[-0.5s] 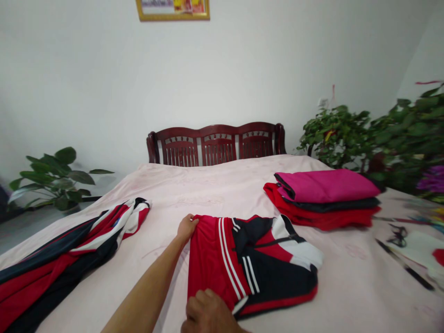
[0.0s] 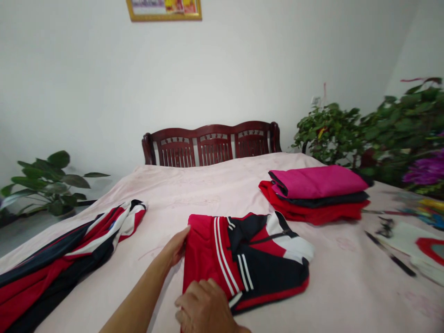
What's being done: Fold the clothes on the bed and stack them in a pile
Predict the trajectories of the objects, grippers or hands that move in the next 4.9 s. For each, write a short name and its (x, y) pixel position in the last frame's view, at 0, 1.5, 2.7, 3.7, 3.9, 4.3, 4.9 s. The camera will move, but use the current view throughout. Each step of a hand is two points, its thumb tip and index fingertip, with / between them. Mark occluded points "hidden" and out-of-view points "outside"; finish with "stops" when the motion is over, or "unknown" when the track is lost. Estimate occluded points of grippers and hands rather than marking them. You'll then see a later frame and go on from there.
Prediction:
red and navy track jacket: (243, 261) (228, 279) (232, 277) (216, 289) (244, 247) (317, 146) (323, 174)
left hand: (196, 223)/(198, 232) (236, 299)/(241, 267) outside/(252, 290) (187, 277)/(196, 264) (174, 256)/(180, 251) (186, 255)/(186, 251) (189, 258)/(190, 250)
right hand: (172, 314)/(180, 308) (240, 228)/(234, 228) (220, 235)/(218, 220) (241, 247)/(235, 241) (251, 215)/(249, 209) (317, 156)/(326, 153) (321, 188)/(322, 186)

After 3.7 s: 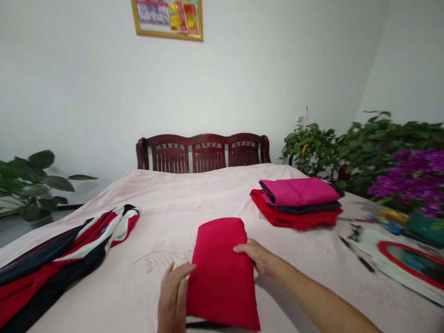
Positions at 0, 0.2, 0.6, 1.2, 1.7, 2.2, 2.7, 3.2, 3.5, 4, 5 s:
red and navy track jacket: (222, 271) (242, 240) (299, 162) (304, 186) (295, 186) stops
red track jacket with blue badge: (49, 265) (49, 265) (49, 265) (49, 265) (49, 265) (49, 265) (49, 265) (49, 265) (49, 265) (49, 265) outside
left hand: (184, 279)/(193, 267) (171, 260)/(176, 255) (183, 259)/(181, 256) (185, 262)/(186, 254) (194, 279)/(196, 258) (155, 275)/(152, 259) (153, 274)/(152, 260) (152, 275)/(152, 260) (151, 275)/(152, 260) (151, 275)/(152, 260) (43, 269)/(37, 268)
right hand: (234, 250)/(229, 245) (245, 220)/(243, 215) (300, 170)/(307, 167) (304, 197)/(305, 196) (241, 246)/(238, 239) (241, 246)/(237, 243) stops

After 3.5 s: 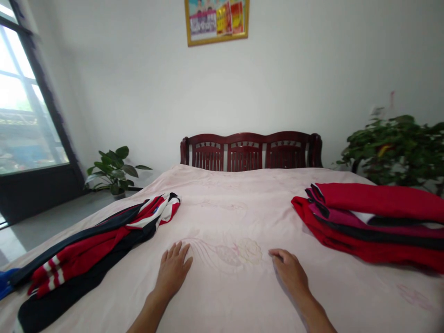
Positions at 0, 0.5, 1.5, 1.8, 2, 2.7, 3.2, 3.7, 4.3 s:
red track jacket with blue badge: (94, 249) (94, 249) (99, 247) (97, 244) (95, 242) (159, 254) (159, 254) (169, 252) (196, 260)
left hand: (187, 258)/(188, 245) (187, 258)/(188, 245) (120, 230)/(117, 228) (119, 229)/(115, 231) (114, 224)/(115, 226) (187, 298)/(199, 290) (128, 259)/(131, 232) (135, 246)/(134, 243) (155, 261)/(155, 263)
right hand: (277, 257)/(270, 252) (276, 257)/(270, 253) (276, 255)/(269, 252) (276, 256)/(269, 253) (276, 256)/(269, 253) (275, 255)/(270, 251) (217, 227)/(220, 217) (210, 226)/(205, 225) (262, 214)/(261, 219)

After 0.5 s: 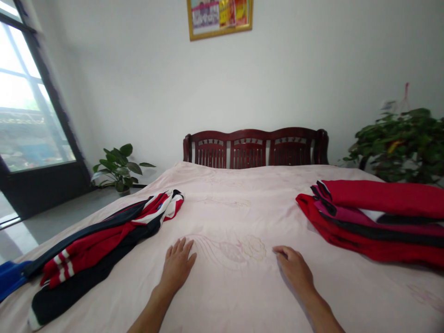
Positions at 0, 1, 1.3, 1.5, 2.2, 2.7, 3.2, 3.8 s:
red track jacket with blue badge: (103, 244) (106, 241) (103, 238) (102, 236) (164, 249) (163, 249) (174, 247) (200, 255)
left hand: (191, 253)/(192, 241) (126, 225)/(123, 223) (124, 224)/(121, 226) (119, 219)/(121, 222) (191, 292)/(203, 285) (133, 253)/(136, 227) (140, 241)/(139, 238) (160, 255)/(160, 257)
right hand: (280, 253)/(273, 249) (280, 252)/(273, 249) (279, 252)/(273, 249) (280, 253)/(273, 249) (279, 251)/(274, 247) (220, 224)/(223, 214) (213, 222)/(208, 221) (265, 211)/(265, 216)

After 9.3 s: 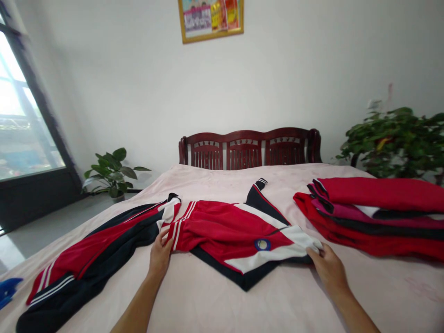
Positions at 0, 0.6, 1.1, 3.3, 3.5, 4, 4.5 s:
red track jacket with blue badge: (236, 236) (237, 235) (237, 239) (243, 254) (242, 254) (244, 252) (242, 249)
left hand: (174, 236)/(169, 228) (199, 255)/(206, 245) (195, 241)/(197, 241) (187, 222)/(180, 217) (188, 220)/(184, 220) (185, 221)/(185, 221) (219, 235)/(220, 223)
right hand: (308, 246)/(310, 244) (307, 245)/(309, 244) (307, 246)/(308, 243) (295, 217)/(299, 217) (291, 224)/(295, 225) (296, 224)/(298, 224) (276, 209)/(276, 211)

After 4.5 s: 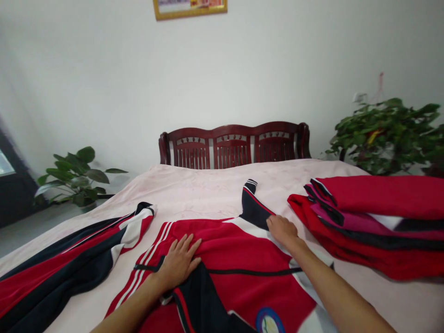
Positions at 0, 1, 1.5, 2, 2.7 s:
left hand: (199, 259)/(201, 241) (244, 233)/(238, 234) (163, 209)/(164, 208) (210, 167)/(209, 165) (167, 274)/(174, 259)
right hand: (269, 218)/(270, 218) (241, 294)/(223, 282) (282, 259)/(273, 255) (277, 227)/(281, 226) unknown

